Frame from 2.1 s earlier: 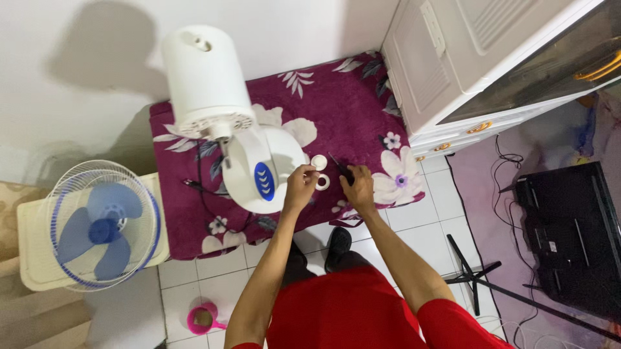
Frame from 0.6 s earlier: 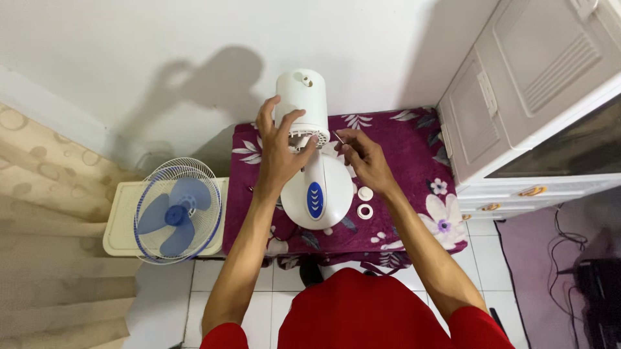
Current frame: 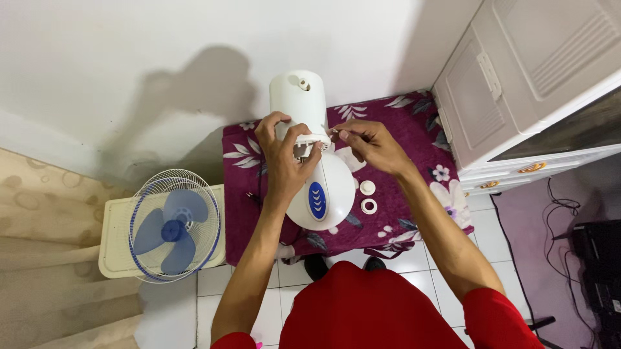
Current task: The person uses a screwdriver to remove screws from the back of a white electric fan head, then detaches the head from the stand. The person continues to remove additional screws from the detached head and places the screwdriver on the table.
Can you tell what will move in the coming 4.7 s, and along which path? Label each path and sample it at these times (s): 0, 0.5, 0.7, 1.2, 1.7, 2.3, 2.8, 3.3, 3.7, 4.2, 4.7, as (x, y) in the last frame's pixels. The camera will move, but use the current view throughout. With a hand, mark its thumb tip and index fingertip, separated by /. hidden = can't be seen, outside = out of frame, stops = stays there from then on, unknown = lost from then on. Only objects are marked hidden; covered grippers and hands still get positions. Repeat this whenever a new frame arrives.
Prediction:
black-handled screwdriver: (345, 137) (342, 146) (340, 147) (336, 145) (337, 154) stops
right hand: (341, 134)/(331, 133) (335, 144)/(329, 135) (334, 145)/(330, 138) (329, 147)/(327, 141) (325, 157)/(325, 144) (335, 151)/(329, 141) (334, 150)/(328, 144) (333, 150)/(327, 143) (330, 153)/(325, 143) stops

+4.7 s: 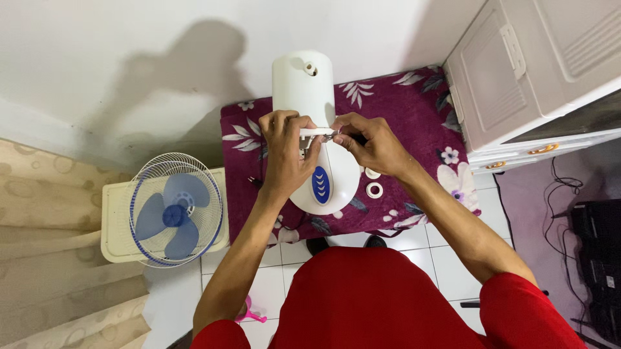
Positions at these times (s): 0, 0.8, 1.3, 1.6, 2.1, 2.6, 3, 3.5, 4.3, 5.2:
white electric fan motor head: (303, 91) (305, 93) (301, 85) (301, 85) (308, 87) (307, 79) (303, 73) (305, 78) (303, 79) (303, 83)
black-handled screwdriver: (347, 137) (346, 137) (303, 161) (289, 155) (270, 138) (278, 126) (281, 131) (274, 133) stops
left hand: (321, 139)/(312, 125) (321, 142)/(311, 123) (289, 158)/(290, 152) (290, 167)/(293, 147) (278, 138)/(280, 131) (285, 125)/(288, 116) (290, 131)/(293, 121) (282, 135)/(287, 124) (283, 134)/(290, 120) (280, 132)/(283, 120)
right hand: (336, 140)/(335, 126) (338, 138)/(338, 125) (310, 164)/(306, 159) (291, 160)/(292, 151) (314, 133)/(340, 92) (308, 126)/(321, 67) (311, 123)/(307, 71) (308, 127)/(305, 79) (310, 124)/(308, 78) (303, 132)/(318, 113)

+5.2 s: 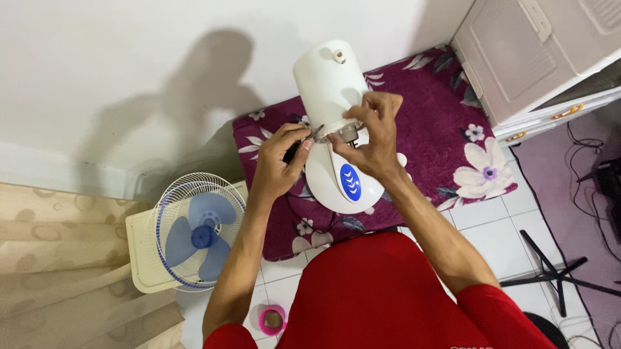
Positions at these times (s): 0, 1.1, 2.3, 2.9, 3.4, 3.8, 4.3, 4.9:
white electric fan motor head: (331, 87) (328, 84) (326, 84) (322, 89) stops
black-handled screwdriver: (303, 142) (302, 146) (301, 147) (301, 148) (294, 150) (295, 152) stops
left hand: (311, 141)/(313, 128) (313, 144)/(318, 133) (311, 142)/(315, 136) (310, 147)/(313, 140) (308, 147)/(312, 137) (308, 148)/(313, 138) stops

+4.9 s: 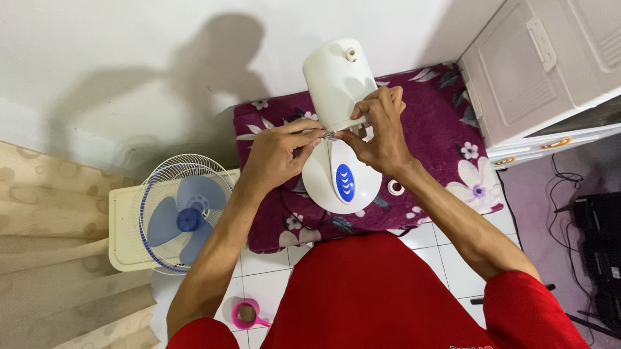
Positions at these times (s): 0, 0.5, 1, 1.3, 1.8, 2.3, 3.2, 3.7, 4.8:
black-handled screwdriver: (308, 143) (306, 142) (301, 146) (304, 150) (322, 142) (325, 140) (326, 143) (322, 143) hidden
left hand: (318, 142)/(322, 136) (318, 140)/(322, 133) (310, 147)/(310, 144) (325, 147)/(317, 127) (340, 136)/(328, 130) (345, 134)/(332, 130) (345, 138)/(334, 133) (347, 137)/(331, 132) (331, 93)/(311, 53)
right hand: (335, 137)/(352, 113) (335, 135)/(351, 110) (356, 140)/(378, 110) (350, 137)/(373, 107) (345, 133)/(367, 104) (340, 136)/(355, 106) (348, 135)/(355, 111) (342, 137)/(352, 114) (353, 168)/(398, 116)

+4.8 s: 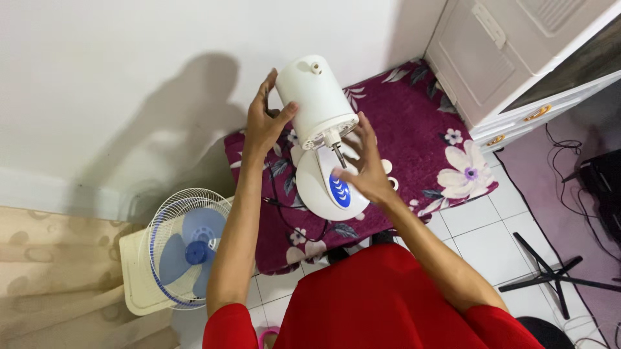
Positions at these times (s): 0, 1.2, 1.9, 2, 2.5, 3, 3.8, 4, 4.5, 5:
white electric fan motor head: (315, 101) (288, 110) (289, 109) (289, 110) (287, 115) (288, 117) (285, 115) (286, 116) (286, 112) (282, 108)
left hand: (297, 106)/(275, 76) (299, 148)/(294, 149) (299, 142)/(295, 144) (300, 144)/(293, 147) (299, 143)/(294, 144) (301, 148)/(295, 153) (300, 140)/(293, 145) (300, 140)/(293, 145) (302, 139)/(293, 147) (327, 146)/(289, 145)
right hand: (332, 169)/(363, 114) (338, 129)/(337, 81) (329, 130)/(316, 99) (329, 131)/(316, 100) (325, 138)/(313, 107) (324, 141)/(313, 110) (326, 143)/(310, 107) (324, 143)/(310, 108) (323, 139)/(310, 107) (324, 137)/(308, 102)

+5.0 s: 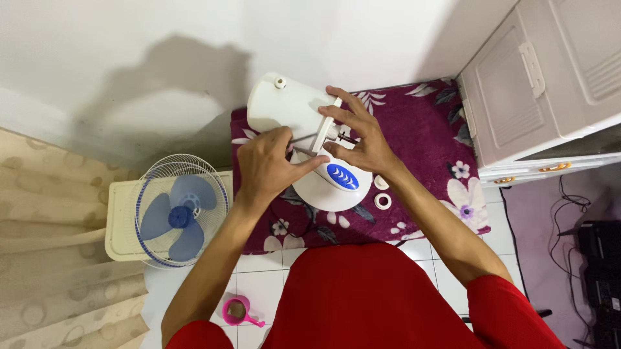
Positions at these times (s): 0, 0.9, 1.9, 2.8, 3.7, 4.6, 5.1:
white electric fan motor head: (291, 110) (296, 101) (284, 85) (287, 94) (280, 114) (281, 116) (288, 114)
black-handled screwdriver: (295, 142) (278, 110) (252, 82) (252, 101) (277, 175) (284, 174) (270, 178)
left hand: (327, 161)/(289, 149) (316, 139)/(262, 79) (289, 106)/(251, 50) (285, 127)/(259, 64) (304, 164)/(261, 151) (310, 160)/(271, 155) (282, 172)/(264, 156)
right hand: (327, 149)/(319, 111) (327, 131)/(327, 100) (317, 93)/(317, 85) (332, 118)/(326, 109) (314, 152)/(313, 141) (315, 158)/(311, 152) (335, 148)/(331, 136)

